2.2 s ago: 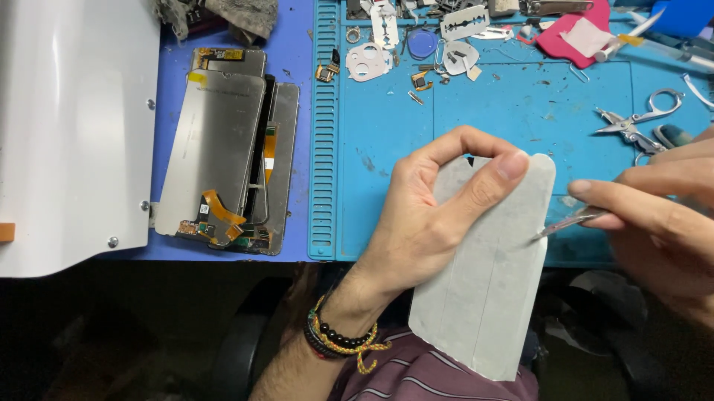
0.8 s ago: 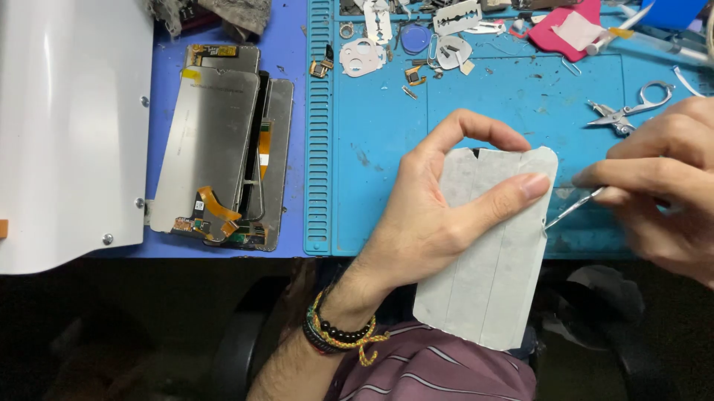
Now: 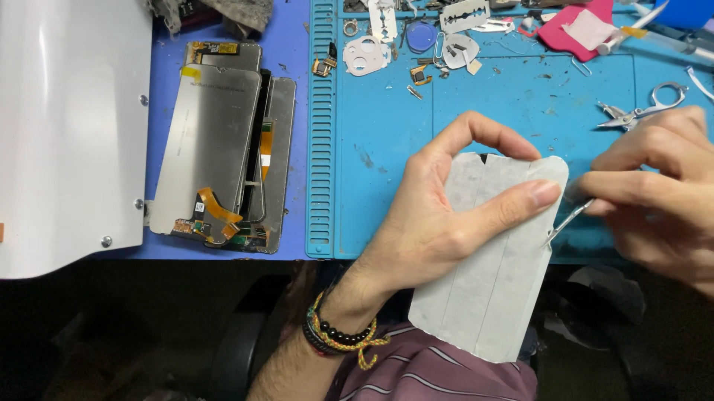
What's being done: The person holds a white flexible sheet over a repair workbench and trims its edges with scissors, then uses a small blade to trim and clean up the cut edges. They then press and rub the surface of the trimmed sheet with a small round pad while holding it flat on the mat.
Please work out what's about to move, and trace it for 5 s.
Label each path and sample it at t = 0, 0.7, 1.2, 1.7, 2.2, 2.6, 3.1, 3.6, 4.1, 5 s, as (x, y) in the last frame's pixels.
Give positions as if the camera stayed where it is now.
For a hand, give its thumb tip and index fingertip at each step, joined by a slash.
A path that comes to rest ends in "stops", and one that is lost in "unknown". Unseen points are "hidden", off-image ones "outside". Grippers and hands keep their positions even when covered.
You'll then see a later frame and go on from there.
white tape-covered phone-shaped sheet: (489, 256) (484, 244) (483, 246) (476, 235) (473, 240) (465, 226) (529, 165) (522, 149) (537, 157) (517, 151)
metal scalpel: (577, 214) (599, 208) (564, 222) (628, 199) (544, 236) (589, 181) (651, 104) (627, 157) (581, 194) (576, 195)
thin white tape strip: hidden hidden hidden hidden hidden hidden hidden (571, 184) (573, 218) (547, 222)
left hand: (550, 192)/(524, 169) (534, 168)/(511, 149) (536, 173)/(514, 154) (511, 150)/(493, 135) (520, 159)/(499, 143) (488, 134)/(469, 115) (524, 166)/(482, 100) (528, 160)/(517, 117) (546, 169)/(524, 132) (523, 160)/(508, 114)
right hand: (587, 207)/(572, 188) (620, 204)/(586, 182) (570, 223)/(560, 203) (646, 201)/(605, 179) (553, 229)/(546, 214) (631, 152)/(629, 134) (559, 155)/(578, 173) (640, 154)/(605, 134) (591, 176)/(576, 172) (592, 182)/(567, 168)

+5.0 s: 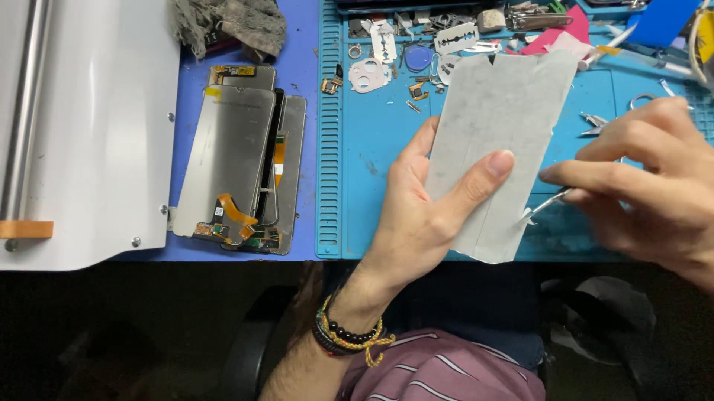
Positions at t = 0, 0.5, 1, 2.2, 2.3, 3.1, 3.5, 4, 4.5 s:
white tape-covered phone-shaped sheet: (498, 156) (482, 148) (490, 150) (458, 140) (462, 138) (524, 145) (552, 163) (568, 153) (460, 109)
metal scalpel: (557, 197) (528, 212) (542, 222) hidden hidden hidden (704, 48) (691, 79) (647, 139)
thin white tape strip: (527, 216) (516, 239) (511, 243) (516, 202) (523, 201) (692, 89) (649, 97) (637, 123) (596, 174)
left hand: (501, 162)/(490, 125) (486, 156)/(481, 125) (502, 156)/(490, 127) (477, 140)/(465, 115) (478, 141)/(464, 116) (518, 165)/(495, 128) (542, 182)/(514, 150) (538, 175)/(505, 151) (448, 123)/(428, 82)
right hand: (570, 184)/(548, 173) (547, 211)/(539, 189) (554, 217)/(540, 196) (565, 234)/(549, 163) (521, 250)/(521, 173) (602, 118)/(630, 84) (591, 124)/(595, 100) (571, 148)/(596, 135) (560, 198)/(563, 161)

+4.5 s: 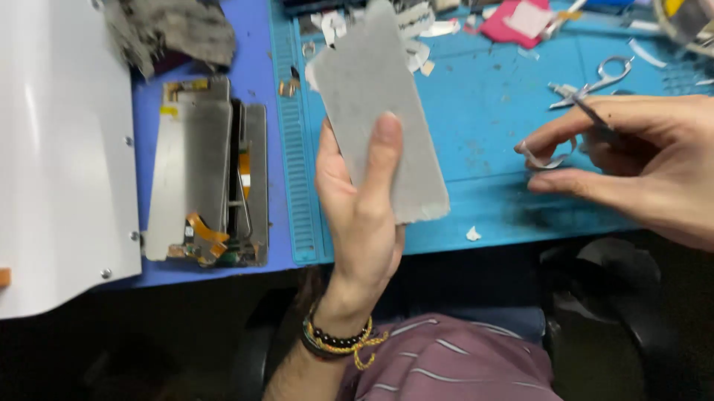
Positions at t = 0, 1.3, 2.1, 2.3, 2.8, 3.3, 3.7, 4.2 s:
white tape-covered phone-shaped sheet: (379, 120) (477, 175) (459, 180) stops
metal scalpel: (594, 116) hidden (529, 141) (532, 143) (627, 83) (647, 102) stops
thin white tape strip: (547, 159) hidden (519, 159) (504, 167) (499, 164) (493, 161) (477, 170) hidden
left hand: (391, 128)/(372, 87) (471, 171)/(448, 117) (500, 197)/(512, 157) (502, 196)/(514, 169) (463, 163)/(464, 158) (464, 168)/(475, 167) (461, 184)/(482, 168) (479, 185)/(486, 174)
right hand: (526, 184)/(524, 146) (619, 155)/(616, 137) (491, 173)/(476, 166) (498, 195)/(477, 175) (642, 81)/(658, 28) (489, 175)/(483, 162) (469, 169)/(466, 163) (464, 177)/(445, 163)

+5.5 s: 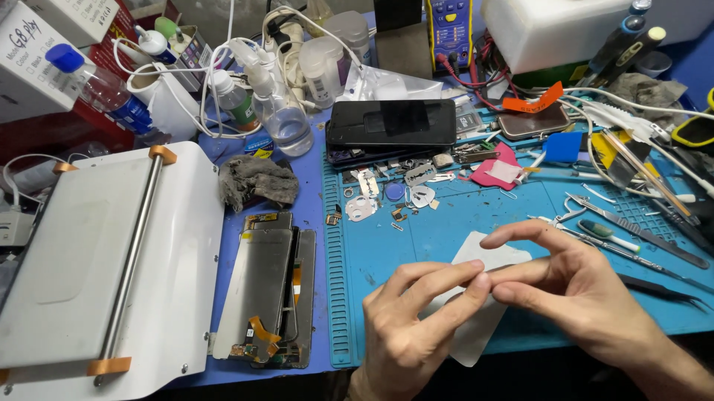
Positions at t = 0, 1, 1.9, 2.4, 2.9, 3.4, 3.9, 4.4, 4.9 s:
small white rounded pad with holes: (360, 207) (360, 207) (360, 207) (360, 207) (360, 207) (360, 207) (360, 207) (360, 207) (346, 217)
black smartphone: (392, 123) (392, 123) (392, 123) (392, 123) (392, 123) (381, 138) (371, 138) stops
black curved tweezers: (649, 288) (649, 288) (649, 288) (649, 288) (649, 288) (649, 288) (649, 288) (612, 263) (602, 282)
small green and white brush: (608, 235) (608, 235) (608, 235) (608, 235) (608, 235) (608, 235) (608, 235) (594, 242) (583, 246)
thin metal pry tool: (631, 256) (631, 256) (631, 256) (631, 256) (631, 256) (631, 256) (631, 256) (587, 248) (578, 256)
small silver folding scissors: (556, 222) (556, 222) (556, 222) (556, 222) (556, 222) (556, 222) (556, 222) (536, 228) (524, 228)
left hand: (457, 295)/(485, 278) (476, 290)/(478, 284) unknown
right hand: (494, 289)/(484, 248) (499, 299)/(502, 288) outside outside outside (437, 182)/(426, 180) (575, 159)/(565, 134) (576, 268)/(575, 239) (628, 236)/(622, 229)

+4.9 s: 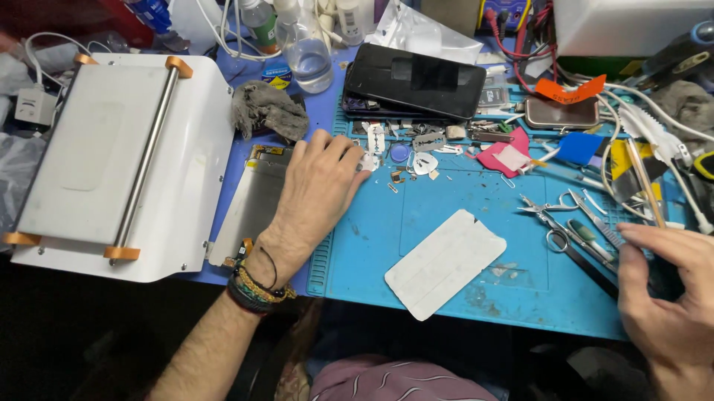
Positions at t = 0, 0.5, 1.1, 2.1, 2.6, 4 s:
white tape-covered phone-shaped sheet: (445, 264) (445, 264) (445, 264) (460, 282) (468, 296) (467, 302)
small white rounded pad with holes: (367, 162) (412, 209) (486, 285) (510, 253) (483, 287) (471, 301)
left hand: (368, 176)/(354, 163) (349, 154)/(346, 155) (481, 290)/(475, 285) (454, 318)/(462, 311) (462, 326)/(476, 323) (435, 328)/(438, 328)
right hand: (631, 241)/(629, 234) (629, 240)/(623, 242) (493, 290)/(492, 276) (522, 256)/(532, 256) (506, 311)/(484, 292) (497, 332)/(471, 305)

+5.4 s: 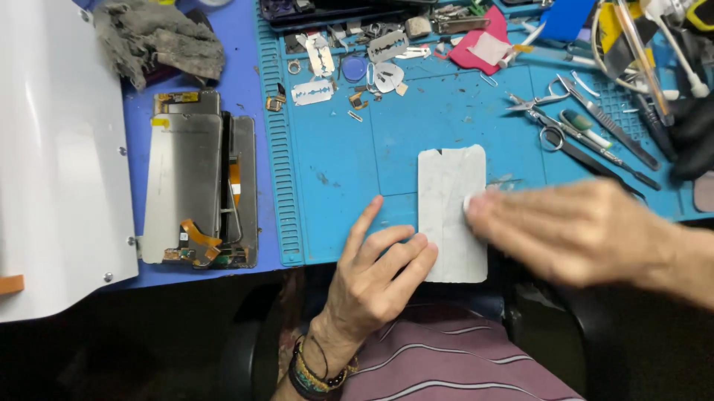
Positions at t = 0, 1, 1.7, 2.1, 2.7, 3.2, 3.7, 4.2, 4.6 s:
small white rounded pad with holes: (470, 204) (463, 162) (459, 154) (435, 206) (455, 181) (457, 187) (471, 185) (471, 194) (470, 159)
left hand: (430, 248)/(434, 246) (422, 241)/(431, 242) (426, 249)/(425, 257) stops
right hand: (510, 240)/(478, 216) (501, 196)/(471, 179) (490, 214)/(456, 190) (483, 215)/(451, 194) (490, 219)/(454, 193) (492, 225)/(460, 199) (506, 211)/(471, 191) (511, 212)/(477, 198) (506, 210)/(470, 188)

